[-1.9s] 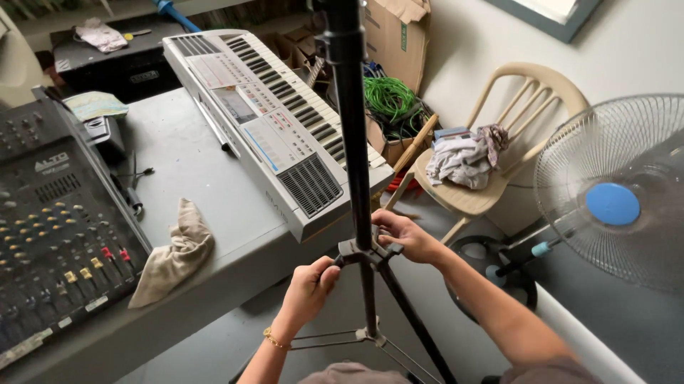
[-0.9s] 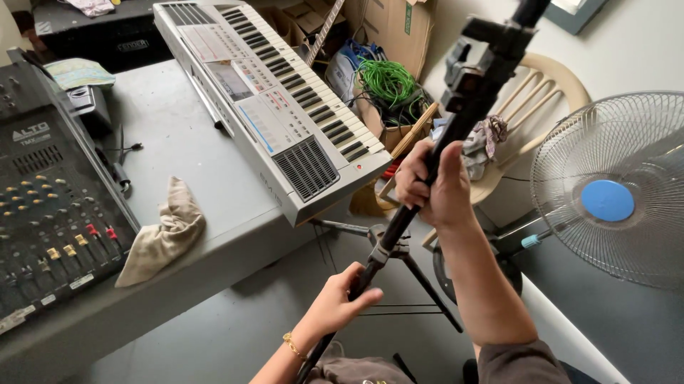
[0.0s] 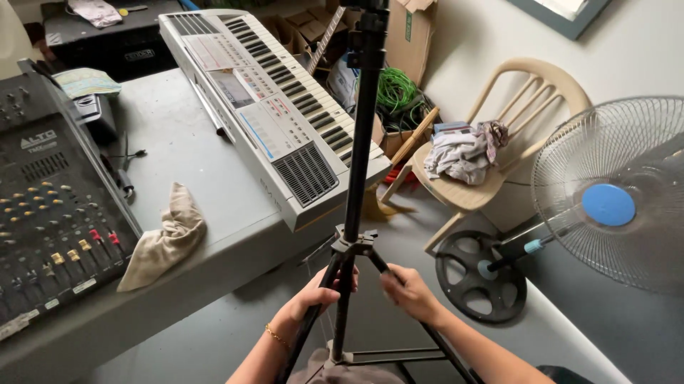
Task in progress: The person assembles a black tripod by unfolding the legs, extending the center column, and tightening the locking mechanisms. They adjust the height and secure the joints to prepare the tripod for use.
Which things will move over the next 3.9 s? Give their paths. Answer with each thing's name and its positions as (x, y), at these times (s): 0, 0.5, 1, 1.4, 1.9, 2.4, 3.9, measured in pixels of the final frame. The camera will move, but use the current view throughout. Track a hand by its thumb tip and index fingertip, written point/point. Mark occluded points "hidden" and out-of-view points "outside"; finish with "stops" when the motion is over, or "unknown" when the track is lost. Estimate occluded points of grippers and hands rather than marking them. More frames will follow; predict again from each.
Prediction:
black tripod stand: (351, 243) (348, 241) (336, 259) (342, 276) (361, 286) (322, 323) outside
left hand: (332, 297)/(356, 273) (342, 288)/(351, 274) (327, 281)/(337, 277) (331, 293)/(331, 292) (294, 340)/(286, 334) (279, 377)/(270, 374) outside
right hand: (383, 278)/(388, 288) (383, 258)/(379, 283) (370, 259)/(358, 265) (397, 173)/(394, 184) (429, 196)/(439, 213) (401, 238)/(408, 251) outside/(129, 375)

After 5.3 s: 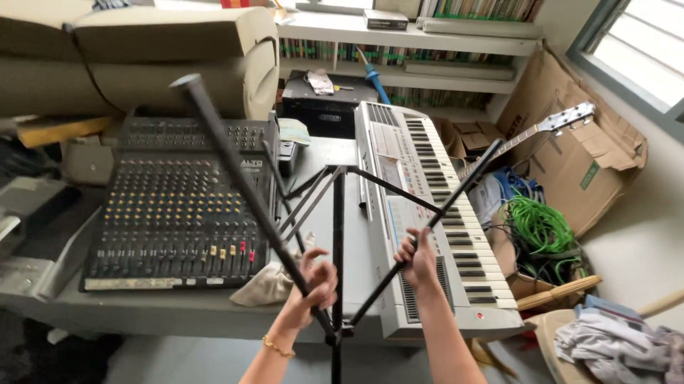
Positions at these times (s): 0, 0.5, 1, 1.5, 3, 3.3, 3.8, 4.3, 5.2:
black tripod stand: (337, 332) (335, 307) (347, 304) (347, 305) (337, 273) (341, 277) (339, 285) (334, 298) (331, 330)
left hand: (329, 290)/(326, 252) (307, 274)/(318, 233) (359, 287)/(336, 241) (366, 290)/(356, 250) (341, 232)/(337, 236) (334, 179)/(351, 171) (328, 178)/(339, 193) (300, 189)/(319, 210) (259, 205)/(285, 223)
right hand: (430, 228)/(409, 229) (402, 226)/(424, 219) (340, 269)/(371, 218) (355, 276)/(366, 221) (326, 75)/(329, 107) (321, 86)/(324, 112) (317, 82)/(318, 105) (353, 215)/(344, 224) (337, 228)/(328, 255)

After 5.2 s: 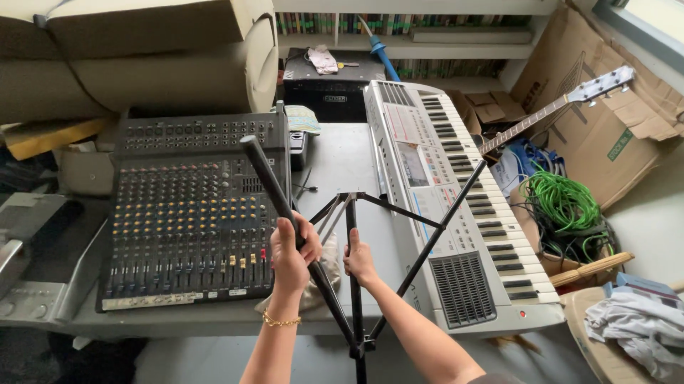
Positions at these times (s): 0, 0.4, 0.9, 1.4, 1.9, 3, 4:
black tripod stand: (359, 346) (381, 382) outside outside outside outside (399, 107)
left hand: (275, 220)/(305, 236) (290, 245)/(306, 254) outside outside outside (311, 323)/(330, 317) outside/(326, 25)
right hand: (355, 227)/(346, 257) (370, 257)/(362, 281) (397, 303)/(382, 333) (417, 304)/(402, 335) (517, 211)/(461, 242) (407, 345)/(401, 370) outside

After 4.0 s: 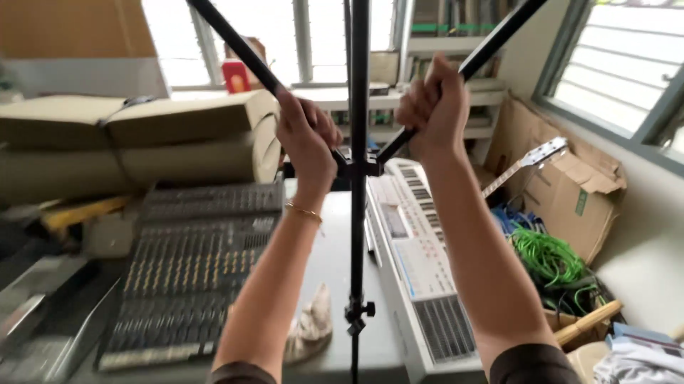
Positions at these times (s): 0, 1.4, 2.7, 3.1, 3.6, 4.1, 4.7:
black tripod stand: (359, 169) (345, 116) (348, 140) (352, 147) (347, 146) (348, 158) (348, 155)
left hand: (281, 97)/(311, 125) (294, 82)/(313, 103) (302, 110)/(317, 127) (307, 116)/(320, 133) (298, 120)/(312, 135) (291, 124)/(310, 144) (287, 123)/(308, 140)
right hand: (438, 64)/(442, 99) (404, 72)/(411, 91) (406, 104)/(415, 118) (413, 113)/(424, 126) (405, 112)/(412, 120) (394, 115)/(404, 134) (407, 108)/(401, 134)

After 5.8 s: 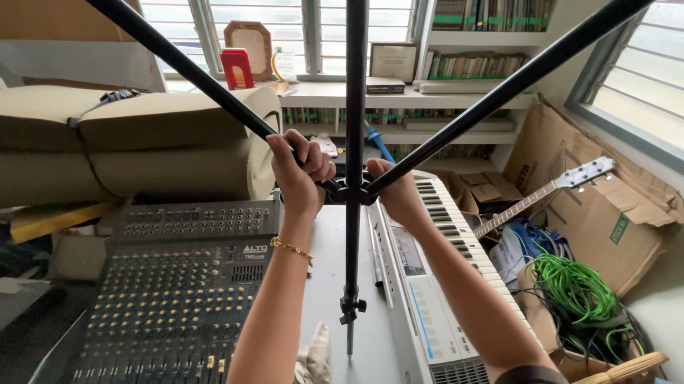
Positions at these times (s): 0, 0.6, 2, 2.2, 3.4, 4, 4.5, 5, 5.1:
black tripod stand: (354, 192) (355, 204) (384, 208) (381, 212) (362, 207) (339, 156) (323, 175) (256, 191) (273, 186)
left hand: (264, 138)/(300, 158) (254, 144)/(293, 166) (323, 158)/(348, 180) (310, 158)/(339, 181) (265, 133)/(302, 157) (381, 138)/(322, 88) (332, 156)/(305, 106) (261, 170)/(228, 123) (281, 172)/(273, 137)
right hand: (368, 159)/(367, 178) (372, 196)/(380, 197) (402, 198)/(415, 198) (402, 195)/(396, 189) (388, 195)/(389, 202) (355, 157)/(357, 162) (336, 186)/(348, 190) (373, 199)/(394, 206) (339, 178)/(345, 211)

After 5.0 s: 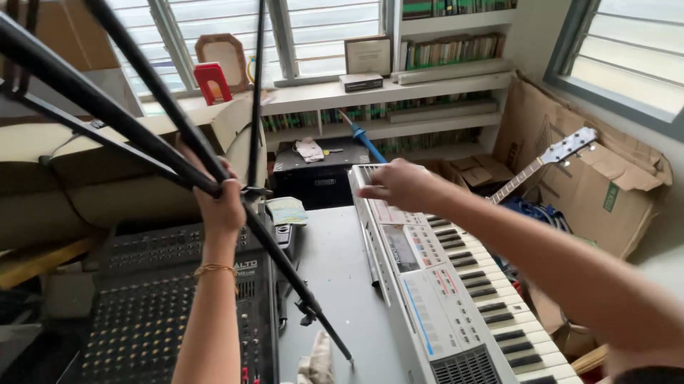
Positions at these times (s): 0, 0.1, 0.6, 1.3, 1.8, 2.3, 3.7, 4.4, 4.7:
black tripod stand: (237, 198) (252, 192) (298, 188) (260, 178) (306, 176) (327, 173) (336, 180) (342, 180) (350, 179)
left hand: (240, 176)/(202, 133) (259, 177)/(247, 143) (302, 169)/(302, 156) (259, 159)/(261, 153) (311, 159)/(278, 109) (336, 157)/(303, 102) (349, 166)/(333, 120) (348, 168)/(328, 113) (357, 163)/(337, 112)
right hand: (357, 196)/(380, 201) (320, 178)/(330, 210) (314, 174)/(318, 189) (346, 186)/(356, 196) (319, 188)/(334, 190) (351, 174)/(361, 193) (357, 165)/(357, 185) (353, 183)/(366, 196) (377, 197)/(391, 197)

